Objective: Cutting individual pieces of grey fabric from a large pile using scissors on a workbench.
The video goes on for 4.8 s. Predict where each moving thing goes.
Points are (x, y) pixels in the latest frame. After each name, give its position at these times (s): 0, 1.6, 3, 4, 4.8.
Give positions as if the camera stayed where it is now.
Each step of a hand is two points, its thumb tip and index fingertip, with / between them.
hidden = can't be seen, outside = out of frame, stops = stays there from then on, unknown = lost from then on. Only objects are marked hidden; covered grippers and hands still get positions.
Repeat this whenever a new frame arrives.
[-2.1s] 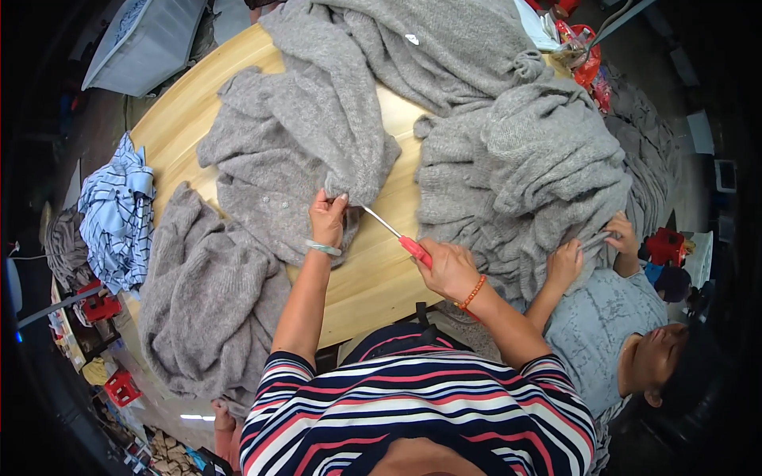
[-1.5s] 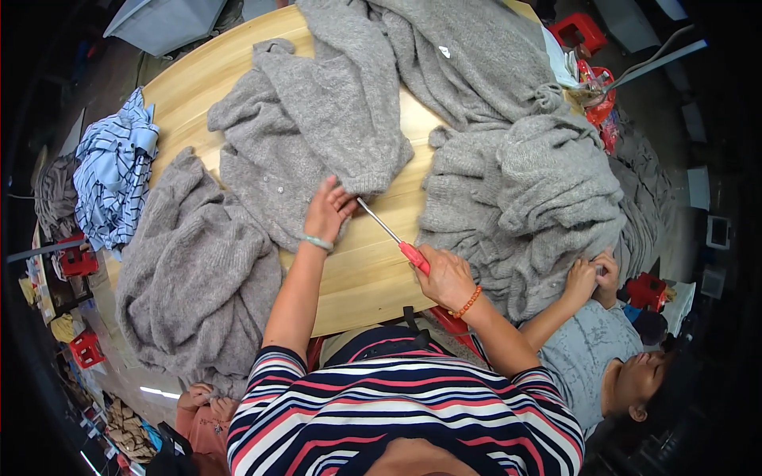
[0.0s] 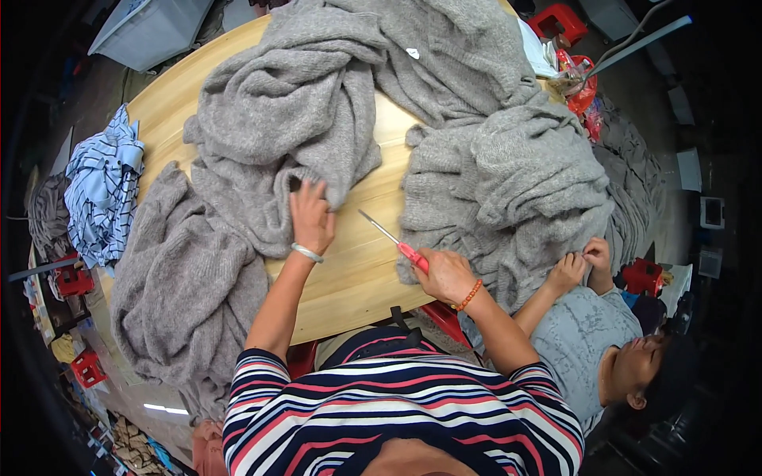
red-handled long-nozzle lighter: (402, 248) (400, 249) hidden (441, 275) (462, 300)
grey knit sweater: (274, 143) (151, 197) (347, 321) (387, 252) (373, 245)
grey knit sweater: hidden hidden (317, 99) (317, 99) (244, 119)
right hand: (417, 267)/(422, 264) (405, 273)/(414, 267) (385, 351)/(365, 329) (444, 295)/(452, 291) (453, 315)/(456, 306)

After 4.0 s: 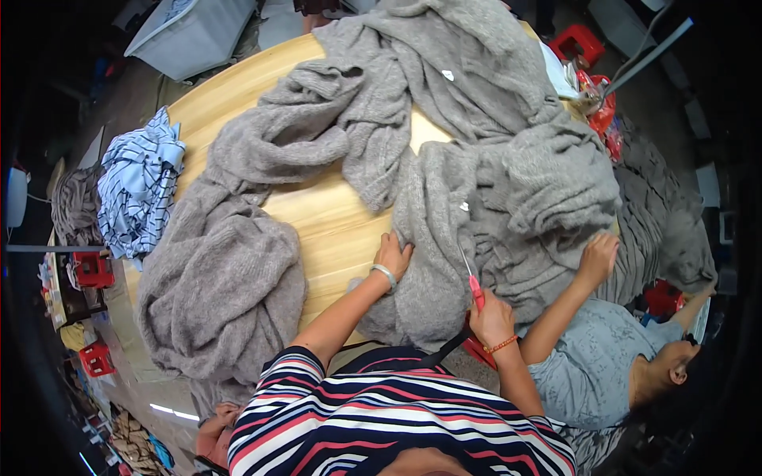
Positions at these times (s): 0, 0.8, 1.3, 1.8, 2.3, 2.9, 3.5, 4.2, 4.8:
red-handled long-nozzle lighter: (474, 282) (494, 305) (449, 292) (455, 306) (435, 281) (404, 273) (391, 278) (396, 271) (375, 257)
grey knit sweater: (426, 256) (411, 246) stops
grey knit sweater: (298, 125) (309, 125) (313, 152) (327, 147) (337, 172) (339, 164) (335, 171) (332, 165) (335, 164)
left hand: (412, 249)/(395, 233) (318, 163)/(322, 152) (278, 160)/(253, 166) (253, 107)/(265, 103) (333, 255)/(315, 235) (334, 204)/(334, 194) (335, 244)/(333, 233) (281, 195)/(297, 185) (318, 218)/(321, 216)
right hand: (476, 301)/(483, 298) (485, 319)/(488, 310) (451, 306)/(453, 296) (454, 318)/(457, 309) (440, 296)/(441, 285) (418, 291)/(421, 280) (408, 295)/(412, 288) (411, 290)/(415, 281) (393, 272)/(400, 268)

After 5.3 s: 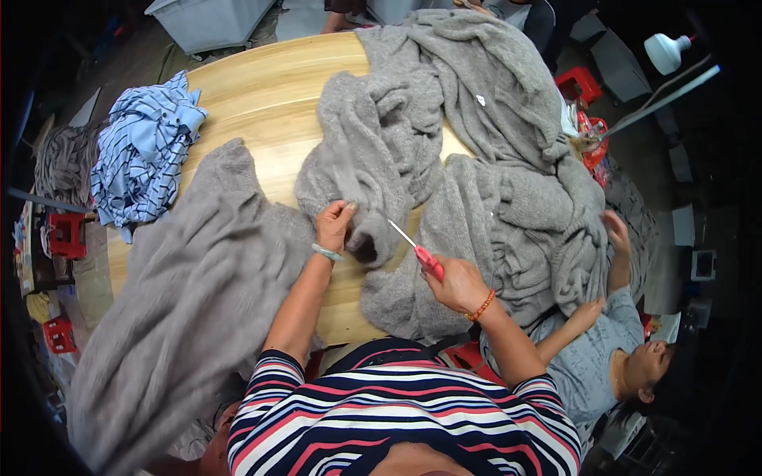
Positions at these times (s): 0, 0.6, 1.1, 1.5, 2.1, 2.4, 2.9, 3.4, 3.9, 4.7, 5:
red-handled long-nozzle lighter: (420, 252) (422, 211) (447, 251) (447, 271) (431, 220) (439, 218) (432, 215) (427, 212) (426, 212) (413, 216) (416, 212)
grey knit sweater: (363, 161) (380, 168) (393, 176) (387, 173) (409, 179) (406, 180) (408, 174) stops
left hand: (356, 207)/(353, 214) (393, 221)/(397, 225) (382, 224)/(385, 226) (377, 226)/(377, 226) (398, 243)/(402, 244) (401, 244)/(403, 246) (409, 250)/(406, 252) (402, 245)/(406, 245) (403, 250)/(404, 245) (392, 250)/(391, 246) (388, 249)/(387, 244)
right hand: (427, 277)/(433, 270) (417, 242)/(415, 225) (451, 274)/(451, 263) (452, 291)/(454, 285) (427, 251)/(422, 237) (433, 251)/(425, 237) (426, 246)/(420, 235) (423, 244)/(414, 238) (422, 244)/(414, 240) (413, 249)/(405, 244) (413, 244)/(408, 243)

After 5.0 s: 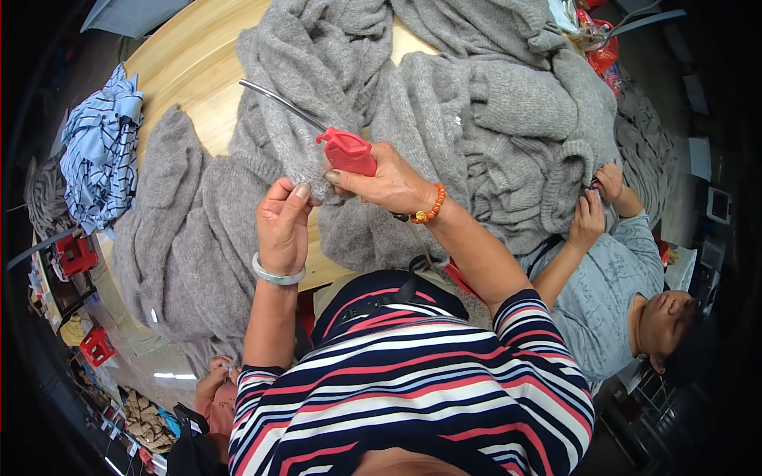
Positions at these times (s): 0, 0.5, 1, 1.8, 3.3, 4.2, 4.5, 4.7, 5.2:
red-handled long-nozzle lighter: (331, 136) (331, 139) (331, 142) (325, 131) (312, 141) (421, 119) (402, 137) (418, 138) (394, 175)
grey knit sweater: (310, 90) (308, 92) (308, 92) (310, 91) (313, 92) (298, 104) (298, 102) (296, 90) (301, 97)
left hand: (304, 189)/(304, 182) (293, 186)/(301, 181) (302, 185)/(303, 183) (310, 188)/(310, 184) (303, 196)/(307, 172) (256, 156)/(235, 156) (244, 139)/(240, 143) (276, 127)/(267, 118) (337, 138)/(330, 114)
right hand: (330, 178)/(330, 175) (330, 180)/(331, 176) (334, 179)/(333, 170) (326, 173)/(327, 173) (319, 180)/(320, 178) (404, 146)/(402, 140) (393, 164)/(391, 158) (406, 168)/(403, 160) (406, 198)/(413, 191)

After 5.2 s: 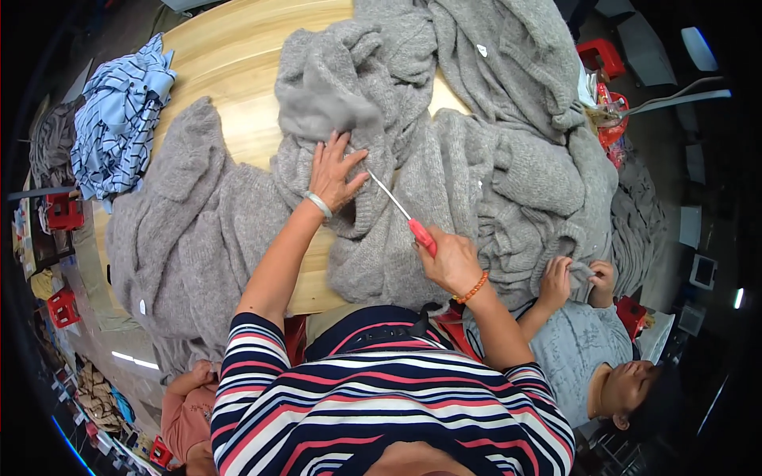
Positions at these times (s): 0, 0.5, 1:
red-handled long-nozzle lighter: (414, 225) (374, 192) (382, 208)
grey knit sweater: (339, 129) (336, 120) (327, 119)
left hand: (364, 177)/(363, 152) (368, 180)/(362, 153) (346, 164)/(319, 131)
right hand: (422, 248)/(429, 243) (391, 215)/(398, 215) (395, 228)/(404, 227)

